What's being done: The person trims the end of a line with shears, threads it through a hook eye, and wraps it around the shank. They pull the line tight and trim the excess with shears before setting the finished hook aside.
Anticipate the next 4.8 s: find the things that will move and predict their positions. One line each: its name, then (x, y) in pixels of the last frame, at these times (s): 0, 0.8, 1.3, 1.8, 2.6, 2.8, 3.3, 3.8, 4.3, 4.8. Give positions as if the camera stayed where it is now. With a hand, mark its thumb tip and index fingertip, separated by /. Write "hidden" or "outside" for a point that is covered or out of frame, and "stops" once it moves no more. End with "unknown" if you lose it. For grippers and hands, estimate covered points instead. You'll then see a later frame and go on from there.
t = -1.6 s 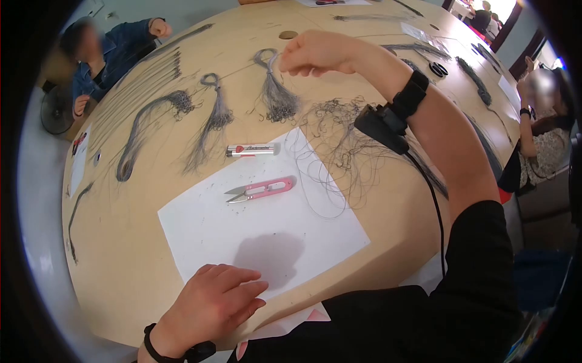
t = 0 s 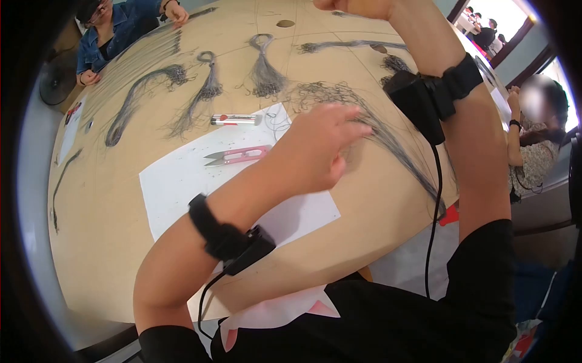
small metal fishing hook: hidden hidden (286, 27) (207, 95) (169, 151) (169, 151) (172, 140) (176, 129) (171, 129) (167, 125)
thin gray fishing line: hidden (272, 69) (280, 78) (226, 133) hidden hidden hidden (205, 163) (192, 160) (195, 156)

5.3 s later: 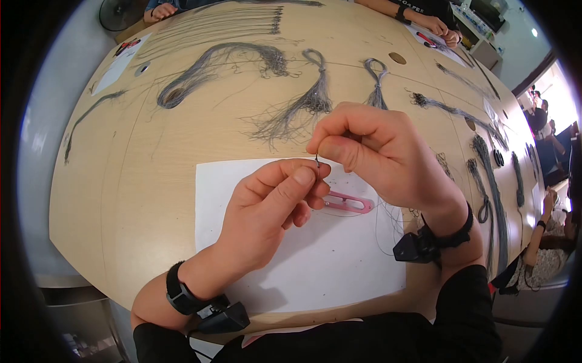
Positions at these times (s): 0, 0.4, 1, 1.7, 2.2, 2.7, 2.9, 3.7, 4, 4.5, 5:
small metal fishing hook: (316, 161) (311, 170) (301, 166) (302, 164) (304, 164) (303, 167) (304, 169) (309, 170) (302, 164) (305, 162) (308, 164)
thin gray fishing line: (344, 215) (344, 216) (343, 234) (345, 231) (339, 235) (343, 232) (343, 230) (338, 237) stops
left hand: (301, 170)/(318, 175) (305, 174)/(313, 181) (302, 177)/(297, 174) (300, 180)/(305, 178) (303, 178)/(308, 175) (297, 178)/(306, 178) (299, 181)/(308, 180) (300, 179)/(310, 182) (293, 171)/(305, 174) stops
right hand: (329, 146)/(322, 147) (321, 155)/(312, 156) (316, 175)/(313, 165) (323, 167)/(313, 162) (323, 165)/(324, 162) (330, 159)/(324, 159) (326, 172)/(319, 168) (320, 176)/(317, 167) (323, 171)/(316, 162) (324, 168)/(316, 159) (324, 168)/(326, 163)

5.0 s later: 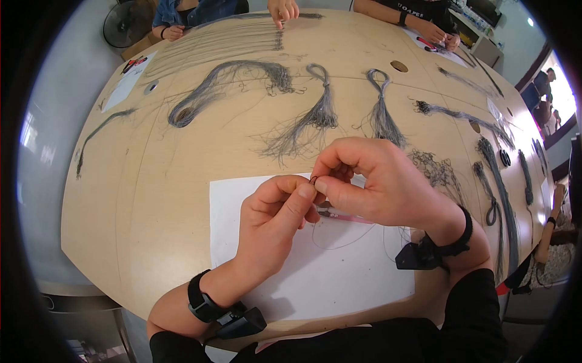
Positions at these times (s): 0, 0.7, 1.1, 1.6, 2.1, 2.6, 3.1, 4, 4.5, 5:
pink thread shears: (346, 216) (346, 216) (346, 216) (346, 216) (346, 216) (346, 216) (346, 216) (346, 216) (346, 216) (333, 209)
small metal fishing hook: (314, 181) (316, 184) (312, 182) (313, 180) (317, 184) (320, 187) (315, 188) (324, 195) (304, 172) (287, 161)
thin gray fishing line: (344, 246) (344, 245) (344, 245) (343, 244) (341, 246) (341, 246) (339, 247) (344, 244) (347, 240) (336, 237)
left hand: (305, 187)/(313, 188) (308, 189)/(315, 186) (308, 191)/(316, 186) (308, 188)/(312, 184) (311, 194)/(309, 190) (315, 198)/(312, 198) (311, 198)/(306, 196) (316, 200)/(321, 200) (291, 180)/(308, 187) (281, 172)/(295, 173)
right hand: (328, 185)/(330, 179) (326, 187)/(324, 181) (326, 183)/(322, 179) (328, 183)/(322, 178) (329, 184)/(319, 180) (333, 186)/(322, 184) (327, 192)/(320, 188) (340, 193)/(333, 184) (340, 183)/(328, 176) (341, 209)/(342, 200)

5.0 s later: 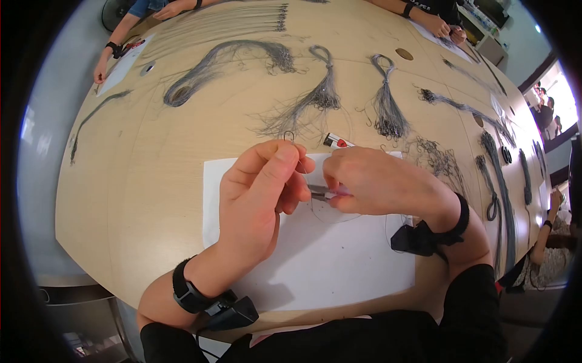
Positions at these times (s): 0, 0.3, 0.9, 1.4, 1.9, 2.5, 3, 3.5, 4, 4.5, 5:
pink thread shears: (335, 193) (341, 124) (342, 153) (341, 166) (324, 158) (367, 158) stops
small metal fishing hook: (289, 137) (286, 135) (287, 131) (285, 134) (296, 146) (317, 159) (314, 154) (314, 158) (316, 161) (310, 153) (315, 163)
thin gray fishing line: (341, 222) (341, 217) (337, 210) (335, 208) (344, 209) (348, 210) (345, 215) (344, 215) (341, 216) stops
left hand: (282, 149)/(297, 151) (280, 149)/(294, 145) (280, 152)/(292, 139) (276, 147)/(288, 136) (288, 157)/(302, 166) (310, 174)/(321, 174) (303, 166)/(308, 149) (298, 158)/(308, 158) (301, 161)/(311, 163) (311, 172)/(320, 166) (308, 177)/(316, 176)
right hand: (343, 194)/(344, 184) (345, 152)/(348, 142) (348, 167)/(348, 148) (342, 153)/(322, 140) (336, 153)/(341, 151) (334, 164)/(338, 162) (334, 159)/(340, 158) (334, 157)/(339, 156) (335, 165)/(331, 159) (336, 161)/(343, 159) (338, 167)/(342, 169)

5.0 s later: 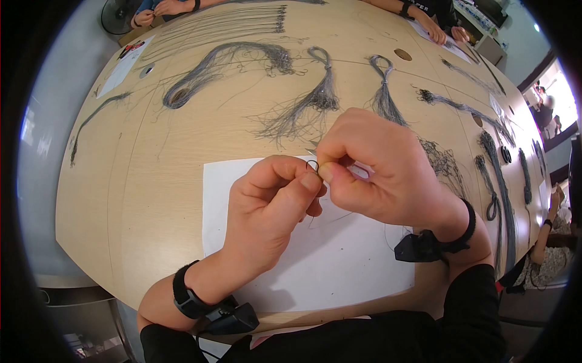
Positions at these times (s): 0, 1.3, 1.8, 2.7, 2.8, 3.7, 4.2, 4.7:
pink thread shears: (358, 170) (358, 170) (358, 170) (358, 170) (358, 170) (358, 170) (322, 158) (354, 126)
small metal fishing hook: (313, 165) (314, 169) (315, 167) (314, 163) (314, 160) (280, 145) (287, 153) (293, 159)
thin gray fishing line: (338, 220) (339, 218) (337, 220) (340, 218) (342, 217) (356, 224) (339, 238) (356, 232)
left hand: (306, 179)/(314, 178) (309, 181)/(316, 179) (311, 180)/(318, 180) (314, 177)/(319, 175) (312, 168)/(319, 169) (281, 158)/(291, 160) (281, 166)/(294, 170) (291, 169)/(296, 173)
right hand: (335, 169)/(339, 171) (343, 167)/(333, 160) (338, 169)/(337, 167) (331, 170)/(336, 163) (331, 166)/(337, 160) (342, 131)/(349, 124) (336, 168)/(343, 164) (351, 127)/(351, 122)

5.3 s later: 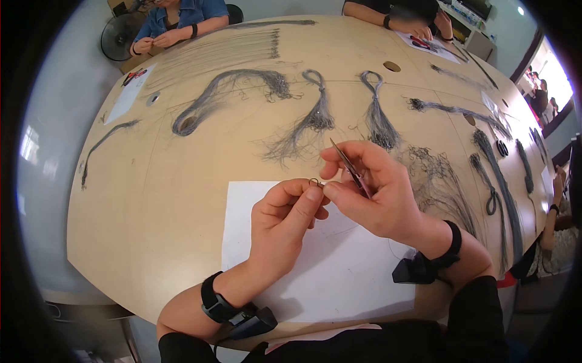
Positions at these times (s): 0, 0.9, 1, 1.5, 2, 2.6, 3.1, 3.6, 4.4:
pink thread shears: (355, 174) (348, 186) (348, 186) (352, 191) (337, 188) stops
small metal fishing hook: (315, 182) (317, 186) (319, 187) (319, 190) (301, 173) (304, 176) stops
thin gray fishing line: (350, 229) (337, 232) (335, 234) (335, 236) (332, 234) stops
left hand: (310, 192)/(318, 188) (316, 196)/(322, 195) (320, 197)/(325, 197) (316, 197)/(320, 195) (298, 182)/(307, 175) (302, 185)/(310, 174) (299, 188)/(309, 179) stops
right hand: (333, 186)/(330, 161) (331, 191)/(329, 174) (332, 193)/(329, 175) (332, 201)/(329, 171) (325, 205)/(319, 169) (323, 204)/(324, 188) (320, 204)/(325, 191) (320, 207)/(322, 192) (321, 203)/(325, 187)

